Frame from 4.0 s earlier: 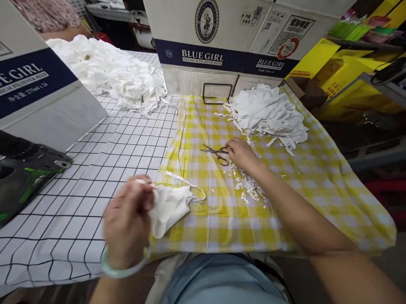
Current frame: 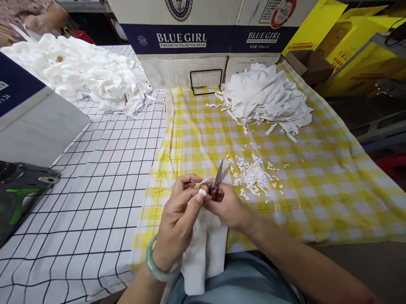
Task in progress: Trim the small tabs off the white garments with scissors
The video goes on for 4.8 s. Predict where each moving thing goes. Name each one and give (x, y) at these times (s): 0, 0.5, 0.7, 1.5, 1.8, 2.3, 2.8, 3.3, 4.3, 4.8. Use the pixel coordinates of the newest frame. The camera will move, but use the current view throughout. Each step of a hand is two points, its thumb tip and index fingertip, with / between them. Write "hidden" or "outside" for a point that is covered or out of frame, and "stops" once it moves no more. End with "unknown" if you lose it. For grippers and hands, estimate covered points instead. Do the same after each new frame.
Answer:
metal scissors with copper handles: (217, 183) (233, 183) (234, 195) (231, 202) (232, 200) (246, 199) (237, 191) (202, 209) (167, 189) (165, 173)
white garment with straps: (204, 243) (211, 236) (213, 233) (218, 234) (219, 233) (226, 231) (203, 216) (159, 207) (153, 218) (161, 206)
left hand: (202, 192)/(211, 200) (210, 187)/(218, 200) (213, 186)/(221, 200) (219, 191)/(225, 205) (220, 192)/(228, 202) (238, 188)/(243, 202) (178, 160)/(182, 181) (116, 132)/(116, 142) (139, 228)/(150, 229) (144, 206)/(151, 202)
right hand: (196, 199)/(202, 194) (233, 195)/(227, 184) (226, 214)/(237, 202) (226, 219)/(246, 214) (226, 216)/(247, 214) (241, 206)/(258, 214) (221, 216)/(226, 191) (197, 227)/(197, 213) (146, 222)/(156, 203) (162, 203)/(167, 190)

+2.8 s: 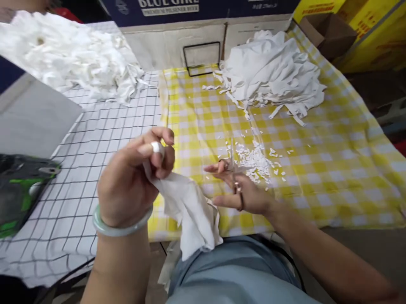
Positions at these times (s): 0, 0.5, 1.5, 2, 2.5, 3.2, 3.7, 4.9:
metal scissors with copper handles: (232, 178) (192, 200) (134, 191) (129, 171) (142, 162) (211, 180) (222, 184) (244, 186)
white garment with straps: (189, 207) (151, 196) (145, 207) (152, 195) (160, 193) (163, 182) (173, 179) (191, 178)
left hand: (159, 146)/(165, 169) (93, 117)/(97, 129) (130, 216)/(142, 217) (135, 195)/(143, 191) (153, 195)/(167, 202) (187, 174)/(198, 187) (204, 179)/(212, 190) (229, 181)/(236, 193)
right hand: (214, 204)/(222, 179) (193, 214)/(192, 201) (137, 211)/(147, 192) (151, 192)/(157, 178) (160, 183)/(167, 170) (203, 196)/(216, 186) (214, 202)/(233, 196) (236, 193)/(255, 201)

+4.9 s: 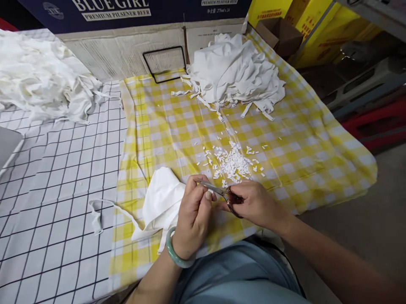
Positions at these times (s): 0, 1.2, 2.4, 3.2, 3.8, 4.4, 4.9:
metal scissors with copper handles: (224, 193) (180, 72) hidden (164, 118) (210, 129) (236, 206) (237, 210)
white garment with straps: (164, 199) (213, 50) hidden hidden hidden hidden hidden
bunch of white garments: (63, 89) (63, 89) (12, 88) (95, 145) (87, 142) (99, 137) (81, 137)
left hand: (207, 193)/(216, 205) (163, 95)/(163, 93) outside (74, 154)/(57, 146) (118, 148)/(125, 146) (161, 127)/(157, 126) (152, 147)/(151, 152)
right hand: (219, 202)/(238, 205) (186, 89)/(188, 82) outside (146, 137)/(138, 126) (213, 132)/(210, 130) (244, 203)/(243, 207) (151, 123)/(155, 121)

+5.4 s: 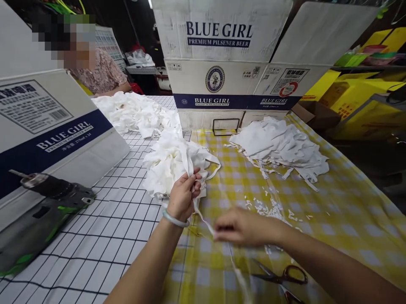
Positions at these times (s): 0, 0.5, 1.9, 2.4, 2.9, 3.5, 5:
metal scissors with copper handles: (279, 280) (279, 280) (279, 280) (279, 280) (280, 278) (267, 237) (269, 242)
white garment with straps: (195, 193) (171, 168) (188, 210) (172, 219) (175, 239) (204, 250) (211, 250)
left hand: (202, 172)/(202, 170) (164, 225)/(174, 220) (166, 232)/(172, 236) unknown
right hand: (212, 226)/(215, 230) (188, 149)/(179, 142) (162, 197)/(169, 180) (144, 196)/(144, 191) (296, 273)/(286, 273) (281, 247)/(280, 245) (276, 251)/(266, 240)

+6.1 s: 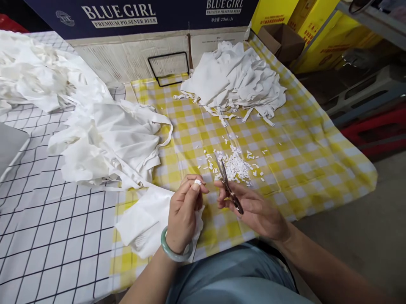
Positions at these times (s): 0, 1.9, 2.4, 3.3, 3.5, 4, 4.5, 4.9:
metal scissors with copper handles: (227, 186) (235, 192) (256, 173) (147, 187) (164, 190) (213, 194) (219, 196) (220, 194)
white garment with straps: (147, 221) (165, 213) (164, 216) (169, 238) (173, 237) (181, 236) (181, 229) (180, 226)
left hand: (197, 183)/(207, 192) (223, 187)/(228, 200) (227, 205)/(229, 230) (151, 203)/(161, 209) (161, 200)/(171, 202) (191, 189)/(197, 203) (202, 189)/(209, 199) (205, 189)/(211, 204)
right hand: (239, 202)/(221, 186) (229, 206)/(251, 205) (235, 189)/(233, 180) (162, 188)/(167, 175) (160, 199)/(175, 183) (206, 212)/(220, 198) (213, 210)/(233, 205) (213, 207)/(235, 205)

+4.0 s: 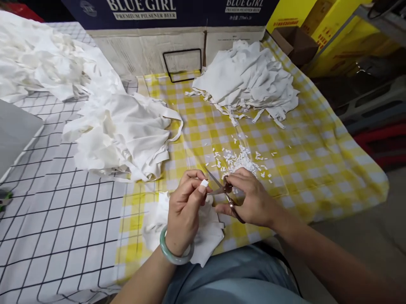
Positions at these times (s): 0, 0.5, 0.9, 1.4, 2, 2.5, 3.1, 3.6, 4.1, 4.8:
metal scissors with copper handles: (225, 191) (228, 195) (229, 193) (248, 192) (199, 191) (215, 112) (185, 181) (169, 134) (102, 66) (159, 210)
white garment with straps: (190, 230) (191, 223) (190, 221) (188, 217) (182, 196) (235, 59) hidden hidden hidden hidden
white garment with straps: hidden hidden hidden hidden hidden hidden (162, 138) (158, 173) (89, 171) (138, 197)
left hand: (202, 185)/(208, 199) (213, 185)/(220, 196) (216, 185)/(222, 201) (234, 185)/(235, 201) (174, 198)/(184, 188) (205, 159)/(209, 153) (162, 157)/(168, 164) (144, 205)/(156, 206) (96, 227)/(125, 228) (126, 236)/(134, 228)
right hand: (215, 209)/(230, 196) (221, 207)/(242, 204) (221, 204)/(244, 204) (238, 199)/(255, 205) (197, 197)/(194, 183) (210, 111)/(218, 102) (168, 185)/(184, 172) (154, 156)/(164, 141) (89, 144)/(83, 112) (166, 212)/(157, 213)

